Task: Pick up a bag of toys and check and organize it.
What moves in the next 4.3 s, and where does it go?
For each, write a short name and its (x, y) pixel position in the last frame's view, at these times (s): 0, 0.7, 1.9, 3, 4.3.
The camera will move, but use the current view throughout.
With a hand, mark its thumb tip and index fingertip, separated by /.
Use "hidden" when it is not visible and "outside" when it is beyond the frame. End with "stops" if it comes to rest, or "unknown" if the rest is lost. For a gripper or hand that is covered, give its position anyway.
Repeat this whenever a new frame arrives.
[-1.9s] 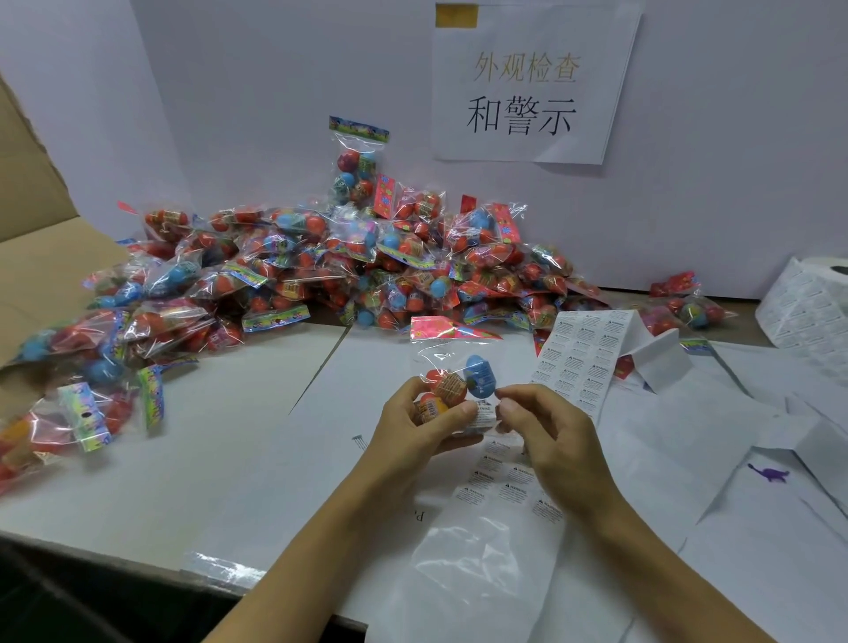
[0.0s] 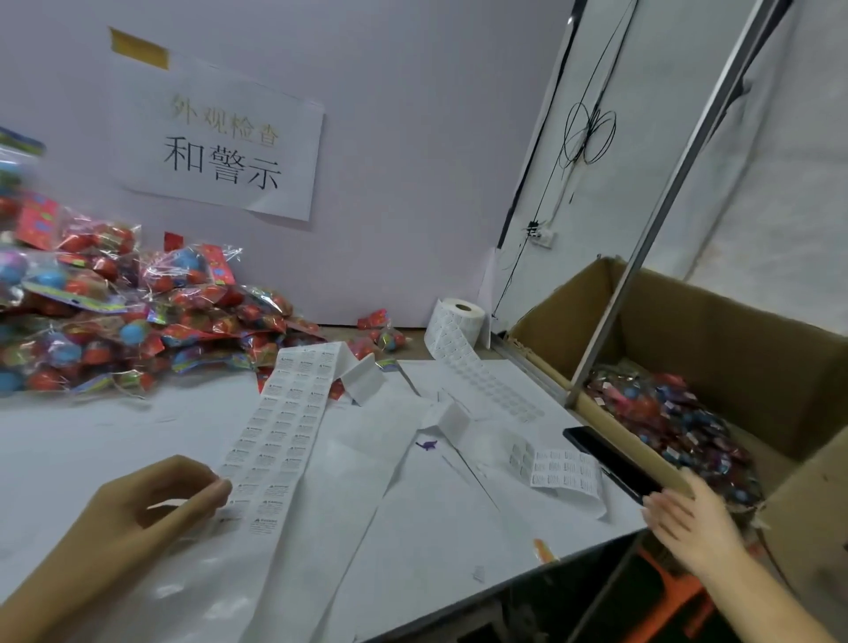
clear toy egg bag with blue-green header: hidden hidden outside (174, 421) (162, 444)
left hand: (211, 497)/(202, 484) (149, 489)/(162, 487) outside (159, 393)/(147, 389) (210, 482)/(198, 437)
right hand: (662, 471)/(645, 491) (135, 456)/(139, 480) (143, 488)/(137, 484) (214, 411)/(202, 418) (197, 424)/(187, 436)

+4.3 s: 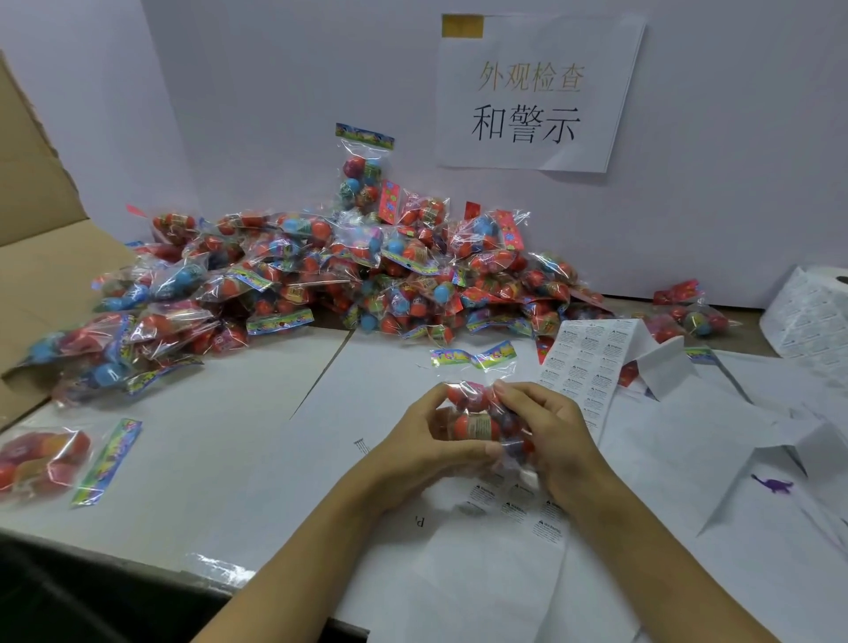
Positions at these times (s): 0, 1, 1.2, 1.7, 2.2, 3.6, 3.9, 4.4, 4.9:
clear toy egg bag with blue-green header: (482, 412) (475, 420) (474, 424) (479, 422) (484, 409) (482, 380) (477, 384) (473, 397) (470, 407)
left hand: (501, 447)/(490, 399) (466, 398)/(467, 405) (466, 398)/(465, 406) (474, 406)/(474, 418) (474, 400)/(476, 401) (450, 384)/(443, 375) (454, 378)/(460, 379) (458, 383)/(466, 391) (457, 389)/(464, 397)
right hand: (492, 388)/(481, 395) (481, 396)/(472, 409) (479, 395)/(470, 421) (481, 397)/(477, 408) (496, 378)/(483, 397) (494, 394)/(500, 376) (503, 378)/(493, 376) (490, 382)/(481, 386) (484, 390)/(475, 394)

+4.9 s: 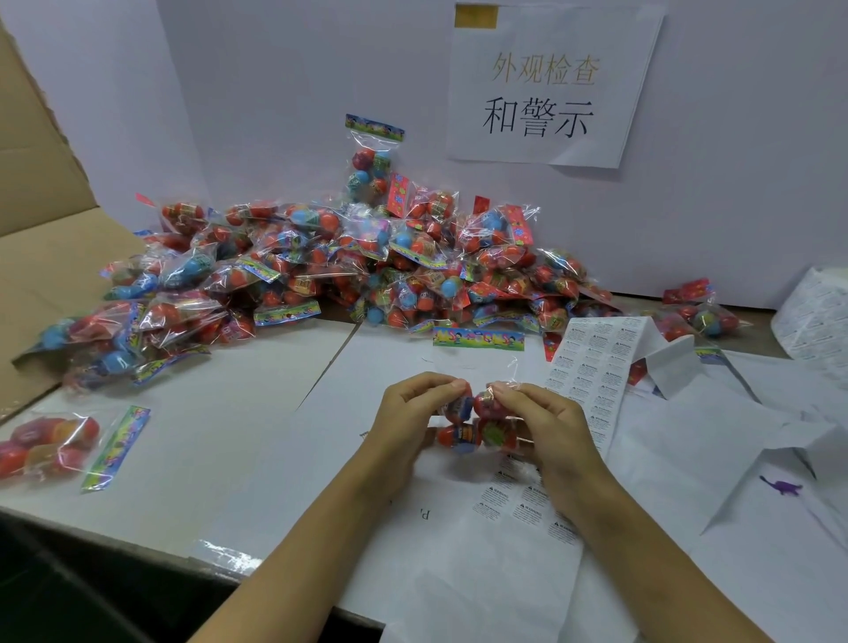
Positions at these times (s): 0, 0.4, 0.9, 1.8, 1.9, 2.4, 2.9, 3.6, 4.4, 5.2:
clear toy egg bag with blue-green header: (477, 402) (480, 381) (487, 369) (487, 354) (487, 353) (452, 334) (495, 363) (495, 364) (496, 397) (500, 418)
left hand: (464, 384)/(471, 392) (463, 384)/(465, 383) (492, 408)/(476, 368) (466, 394)/(482, 378) (462, 391)/(480, 377) (460, 389)/(461, 355) (483, 391)/(477, 402) (466, 405)/(479, 400) (474, 387)/(456, 379) (488, 404)/(474, 381)
right hand: (491, 385)/(483, 389) (504, 373)/(493, 377) (514, 370)/(504, 362) (503, 387)/(487, 407) (511, 387)/(488, 407) (505, 383)/(502, 380) (491, 401)/(480, 394) (510, 423)/(506, 360) (481, 406)/(474, 398) (503, 382)/(489, 400)

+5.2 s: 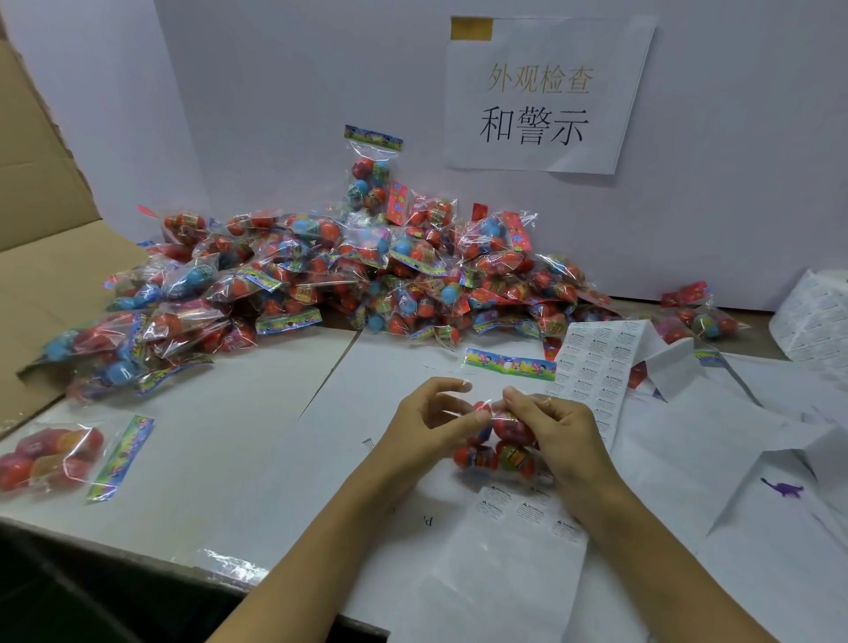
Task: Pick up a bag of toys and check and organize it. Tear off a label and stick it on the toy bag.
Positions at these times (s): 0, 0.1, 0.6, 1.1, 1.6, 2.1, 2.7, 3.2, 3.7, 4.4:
clear toy egg bag with blue-green header: (501, 424) (500, 424) (428, 388) stops
long white strip of labels: (586, 394) (586, 394) (586, 394) (576, 392) (587, 393) (534, 395) (547, 386) (556, 386) (593, 384) (593, 384)
small white label sticker: hidden hidden hidden hidden hidden hidden (476, 426) (485, 426) (551, 390) (478, 410)
left hand: (489, 410)/(475, 387) (487, 412)/(472, 385) (450, 394)/(434, 375) (514, 488)/(502, 459) (502, 457)/(481, 444) (466, 448)/(490, 426) (477, 437)/(493, 435) (475, 441)/(493, 440) (497, 436)/(490, 393) (484, 403)/(492, 411)
right hand: (504, 387)/(490, 406) (505, 384)/(491, 404) (523, 377)/(508, 394) (512, 424)/(495, 403) (524, 416)/(507, 402) (532, 390)/(534, 366) (478, 426)/(478, 426) (489, 424)/(493, 435) (553, 381)/(546, 390) (478, 412)/(486, 414)

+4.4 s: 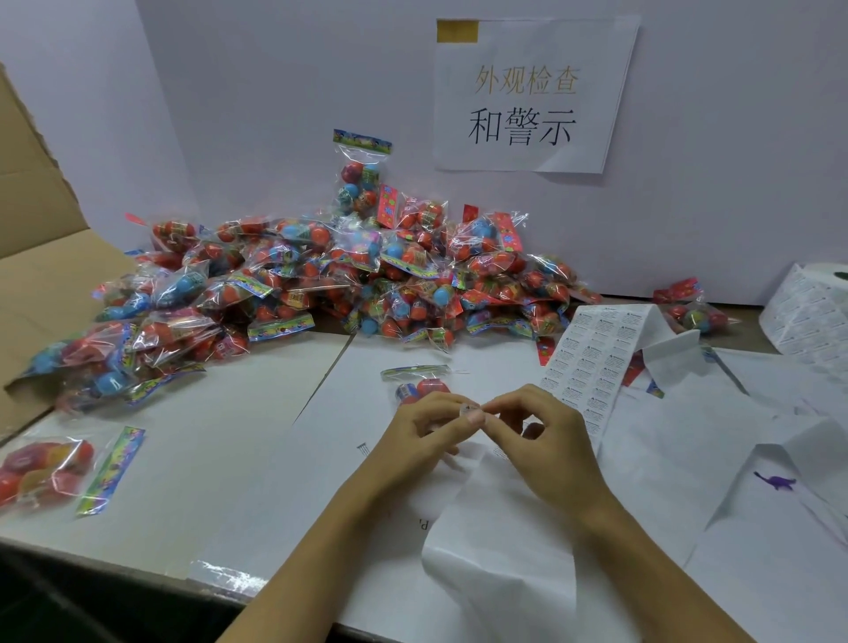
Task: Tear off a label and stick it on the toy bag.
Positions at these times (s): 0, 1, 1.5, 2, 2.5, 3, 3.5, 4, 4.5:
clear toy egg bag with blue-green header: (419, 390) (452, 401) (463, 419) (470, 398) (446, 382) stops
small white label sticker: (472, 412) (547, 332) (534, 344) (568, 337) (502, 383) (468, 421) (469, 423) (468, 416) (470, 415)
left hand: (478, 405)/(486, 413) (445, 379)/(440, 370) (462, 398)/(460, 398) (492, 440)/(481, 402) (452, 392)/(463, 387) (455, 398)/(457, 386) (455, 407)/(455, 387) (453, 400)/(452, 384) (463, 399)/(460, 380)
right hand: (472, 414)/(480, 415) (479, 427)/(539, 335) (479, 413)/(533, 347) (515, 377)/(563, 341) (501, 395)/(507, 370) (466, 420)/(492, 355) (470, 417)/(493, 351) (473, 412)/(500, 348) (474, 412)/(502, 349)

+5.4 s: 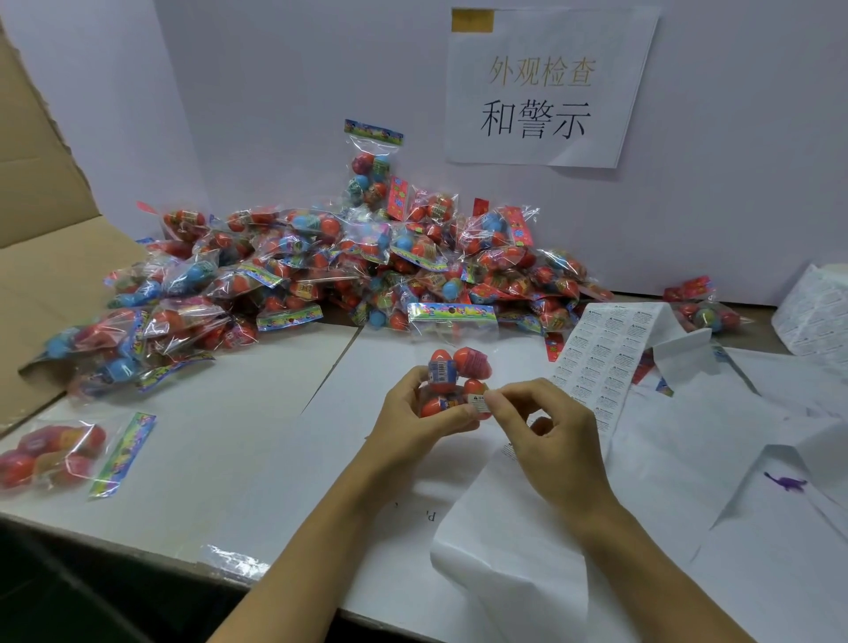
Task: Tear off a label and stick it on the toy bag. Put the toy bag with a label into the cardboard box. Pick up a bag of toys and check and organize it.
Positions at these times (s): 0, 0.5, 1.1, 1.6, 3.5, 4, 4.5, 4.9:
clear toy egg bag with blue-green header: (454, 369) (457, 371) (450, 369) (449, 369) (601, 463) outside hidden hidden
small white label sticker: (478, 404) (483, 407) (475, 401) (475, 397) (651, 514) hidden hidden hidden
left hand: (485, 394)/(468, 365) (478, 391)/(465, 367) (469, 384)/(461, 362) (467, 383)/(458, 362) unknown
right hand: (489, 399)/(490, 400) (502, 396)/(508, 390) (486, 399)/(502, 371) (500, 397)/(498, 376) (656, 499)/(652, 494) unknown

